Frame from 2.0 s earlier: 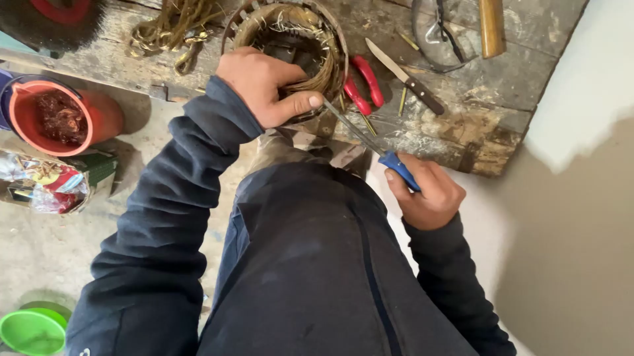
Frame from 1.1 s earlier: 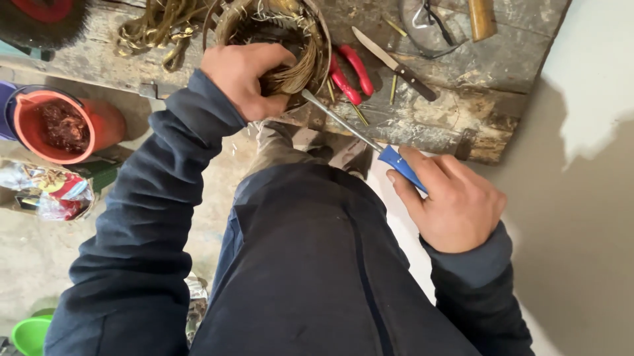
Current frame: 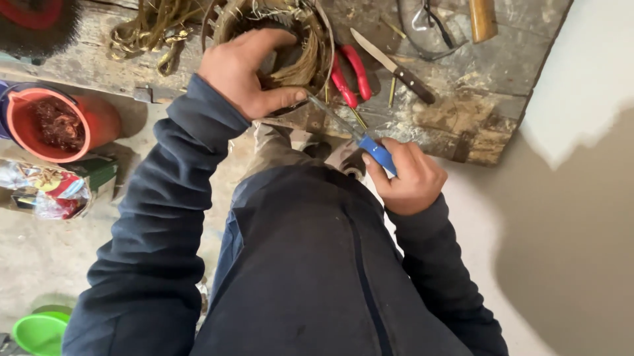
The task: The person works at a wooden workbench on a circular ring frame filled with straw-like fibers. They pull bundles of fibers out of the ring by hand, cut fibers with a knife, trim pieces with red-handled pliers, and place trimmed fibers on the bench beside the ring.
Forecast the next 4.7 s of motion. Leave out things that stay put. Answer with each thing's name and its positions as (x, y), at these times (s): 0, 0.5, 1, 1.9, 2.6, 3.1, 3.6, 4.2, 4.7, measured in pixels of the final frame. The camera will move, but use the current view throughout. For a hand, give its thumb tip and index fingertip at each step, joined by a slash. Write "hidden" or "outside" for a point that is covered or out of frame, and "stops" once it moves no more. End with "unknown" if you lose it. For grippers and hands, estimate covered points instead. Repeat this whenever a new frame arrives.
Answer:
round metal ring frame with fiber windings: (267, 44) (248, 35) (242, 41) (264, 50) (249, 42) (249, 38) (254, 41) (262, 40) (261, 40)
blue-handled screwdriver: (357, 135) (381, 127) (385, 89) outside hidden hidden hidden hidden hidden
left hand: (301, 96)/(289, 38) (301, 79)/(277, 47) (278, 73)/(275, 72) (272, 87)/(265, 75) (270, 99)/(251, 47) (255, 71)/(251, 52) (277, 84)/(252, 50) (266, 67)/(242, 24) (279, 96)/(247, 13)
right hand: (369, 154)/(384, 142) (394, 161)/(412, 145) (387, 128)/(404, 123) (377, 33)/(386, 3) (289, 83)/outside (271, 61)/(281, 30) (291, 57)/(273, 21) (290, 69)/(269, 6) (297, 90)/outside

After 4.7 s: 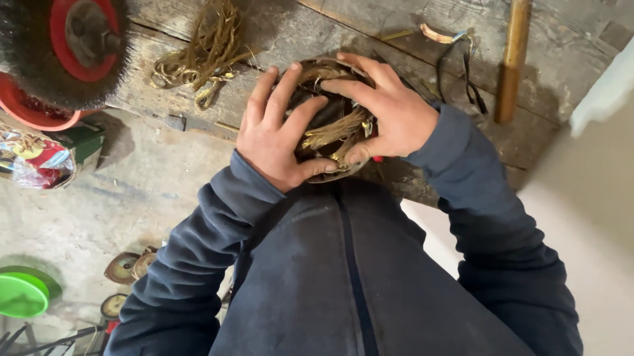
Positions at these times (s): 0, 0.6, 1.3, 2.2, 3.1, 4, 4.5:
left hand: (331, 166)/(321, 99) (323, 150)/(323, 104) (322, 147)/(320, 113) (320, 140)/(322, 111) (320, 143)/(321, 113) (323, 150)/(342, 92) (320, 146)/(338, 95)
right hand: (348, 163)/(330, 83) (347, 159)/(336, 143) (353, 154)/(347, 149) (337, 159)/(340, 157) (334, 158)/(349, 152) (339, 164)/(345, 144) (340, 170)/(351, 156)

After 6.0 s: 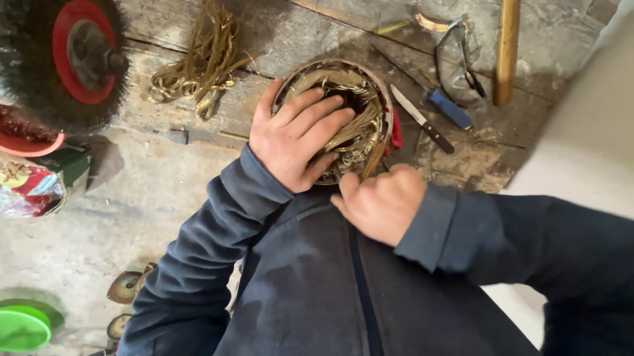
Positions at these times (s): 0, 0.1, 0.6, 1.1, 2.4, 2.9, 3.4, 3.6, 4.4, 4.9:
bundle of golden fibers: (371, 166) (384, 169) (374, 188) (393, 191) (393, 191) (393, 191) (393, 191) (393, 191) (391, 186) (390, 182)
left hand: (327, 154)/(348, 108) (331, 159)/(352, 112) (328, 156)/(349, 115) (324, 152)/(344, 115) (333, 149)/(341, 114) (332, 149)/(338, 115) (331, 152)/(337, 121) (333, 152)/(339, 120) (328, 151)/(335, 122) (321, 159)/(323, 121)
right hand: (336, 202)/(364, 195) (364, 190)/(387, 183) (380, 204)/(390, 184) (366, 198)/(389, 159) (387, 155)/(379, 132) (386, 140)/(390, 141) (387, 149)/(372, 140) (373, 165)/(389, 142) (327, 217)/(342, 214) (408, 213)/(456, 225)

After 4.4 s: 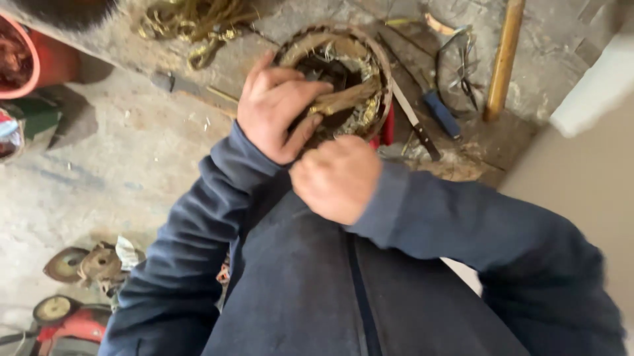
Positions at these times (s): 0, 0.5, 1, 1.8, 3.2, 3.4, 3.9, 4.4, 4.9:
round metal ring frame with fiber windings: (332, 87) (326, 90) (333, 87) (333, 87) (342, 92) stops
bundle of golden fibers: (374, 151) (374, 142) (380, 161) (360, 200) (394, 119) (390, 114) (411, 74) (397, 142) (383, 142)
left hand: (314, 118)/(325, 85) (305, 124)/(314, 81) (346, 161)/(379, 147) (316, 192)/(323, 182) (357, 121)/(359, 109) (354, 114)/(362, 105) (374, 96)/(372, 87) (377, 147)/(362, 164) (361, 156)/(336, 164)
right hand: (303, 183)/(318, 183) (388, 177)/(434, 192) (373, 193)/(396, 192) (367, 212)/(393, 215) (329, 161)/(342, 169) (366, 174)/(382, 189) (483, 246)/(522, 250) (383, 168)/(408, 162) (385, 151)/(419, 141)

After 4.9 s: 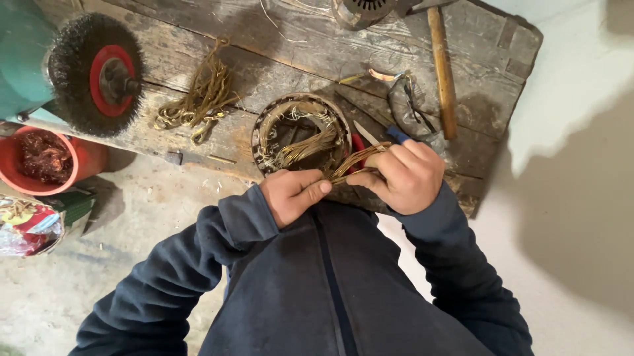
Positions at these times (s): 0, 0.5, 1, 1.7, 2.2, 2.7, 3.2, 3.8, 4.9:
bundle of golden fibers: (345, 172) (331, 192) (343, 173) (320, 208) (312, 221) (313, 221) (302, 210) (203, 107) hidden
left hand: (329, 186)/(314, 197) (326, 201)/(310, 211) (335, 182)/(347, 183) (311, 227)/(331, 209) (311, 225)/(303, 226) (313, 232)/(284, 226) (313, 230)/(294, 195) (213, 125)/(204, 106) (306, 159)/(307, 125)
right hand: (348, 179)/(373, 167) (333, 201)/(340, 190) (338, 191)/(357, 152) (323, 233)/(321, 243) (316, 232)/(332, 222) (321, 232)/(327, 233) (319, 221)/(329, 209) (335, 184)/(321, 164) (341, 184)/(325, 161)

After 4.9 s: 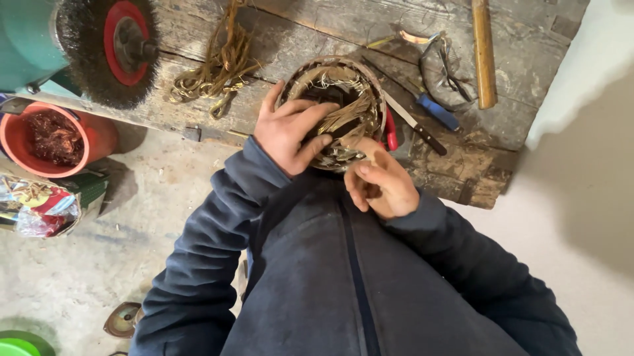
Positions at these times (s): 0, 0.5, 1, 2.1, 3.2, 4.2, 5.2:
bundle of golden fibers: hidden hidden hidden hidden (353, 168) (348, 152) (340, 185)
left hand: (328, 139)/(330, 102) (320, 131)/(328, 93) (324, 151)/(341, 101) (334, 138)/(340, 99) (354, 190)/(346, 181) (303, 140)/(305, 165) (323, 179)/(327, 159)
right hand: (364, 166)/(346, 141) (359, 179)/(339, 147) (351, 165)/(345, 141) (340, 172)/(355, 155) (353, 176)/(373, 170) (384, 165)/(337, 136) (340, 200)/(325, 197)

